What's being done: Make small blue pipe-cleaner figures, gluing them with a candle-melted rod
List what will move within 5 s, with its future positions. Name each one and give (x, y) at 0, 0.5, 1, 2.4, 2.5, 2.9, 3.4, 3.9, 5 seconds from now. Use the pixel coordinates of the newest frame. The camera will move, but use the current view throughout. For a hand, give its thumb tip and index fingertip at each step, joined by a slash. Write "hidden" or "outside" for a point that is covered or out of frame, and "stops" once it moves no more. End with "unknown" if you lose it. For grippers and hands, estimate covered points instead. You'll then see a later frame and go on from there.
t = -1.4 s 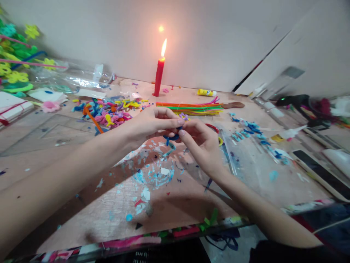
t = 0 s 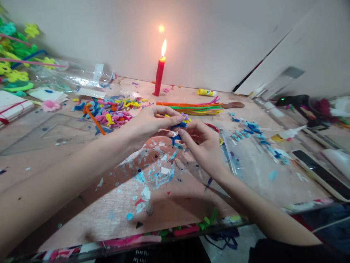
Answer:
blue pipe-cleaner figure: (177, 133) (178, 133) (178, 134) (181, 131) (181, 131) (182, 133) (185, 132) (167, 110) (165, 115)
left hand: (187, 120)/(182, 121) (189, 123)/(183, 124) (188, 123)/(183, 125) (189, 121)/(182, 122) (188, 121)/(182, 122) (187, 123)/(183, 124) (187, 126)/(186, 122) (169, 102)/(170, 99) (169, 106)/(167, 105)
right hand: (179, 131)/(181, 135) (180, 133)/(180, 135) (181, 134)/(181, 135) (185, 130)/(186, 130) (184, 131)/(187, 127) (182, 132)/(187, 128) (185, 131)/(187, 128) (243, 113)/(236, 105) (183, 140)/(181, 141)

